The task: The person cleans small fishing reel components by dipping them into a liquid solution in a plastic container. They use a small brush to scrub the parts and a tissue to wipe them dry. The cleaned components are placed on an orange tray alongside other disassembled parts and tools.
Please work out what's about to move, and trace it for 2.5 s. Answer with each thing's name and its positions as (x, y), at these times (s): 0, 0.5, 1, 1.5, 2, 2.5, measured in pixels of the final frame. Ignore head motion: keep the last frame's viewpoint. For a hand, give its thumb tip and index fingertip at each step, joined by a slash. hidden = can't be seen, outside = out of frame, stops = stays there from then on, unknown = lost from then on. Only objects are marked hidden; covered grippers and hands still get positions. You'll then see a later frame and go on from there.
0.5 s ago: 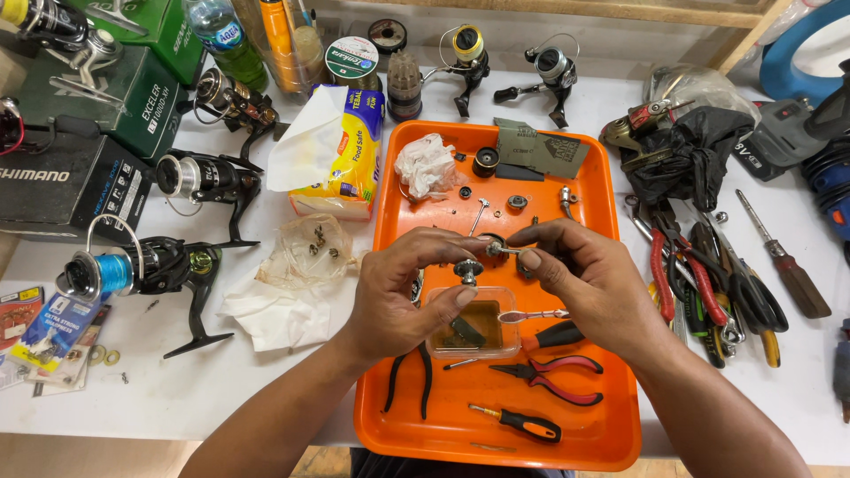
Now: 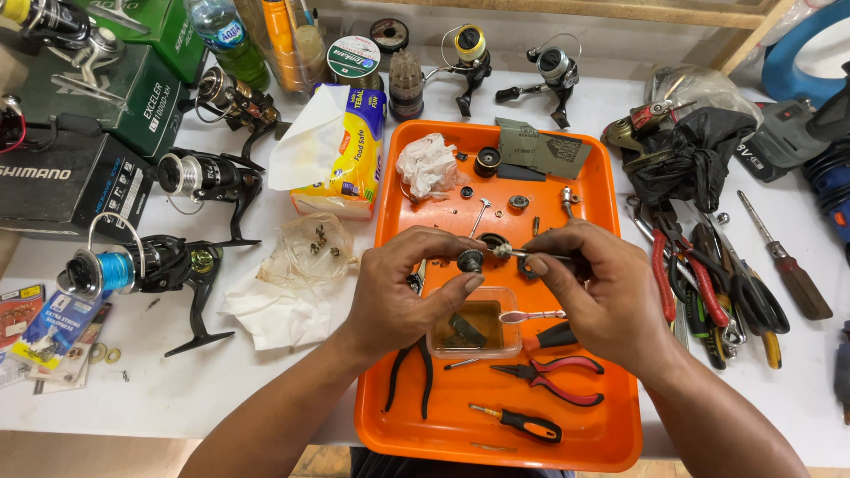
round metal drive gear: (470, 262) (480, 278) (475, 267) (469, 256) (470, 258) (477, 274)
thin metal reel shaft with silver end piece: (518, 254) (505, 281) (513, 272) (497, 258) (494, 260) (496, 271)
left hand: (480, 277)/(470, 252) (488, 298)/(486, 273) (481, 286)/(478, 262) (477, 275)/(465, 249) (480, 276)/(472, 251) (483, 292)/(478, 271)
right hand: (534, 257)/(528, 248) (520, 276)/(506, 273) (521, 272)/(512, 269) (512, 267)/(512, 255) (503, 261)/(502, 255) (502, 271)/(500, 271)

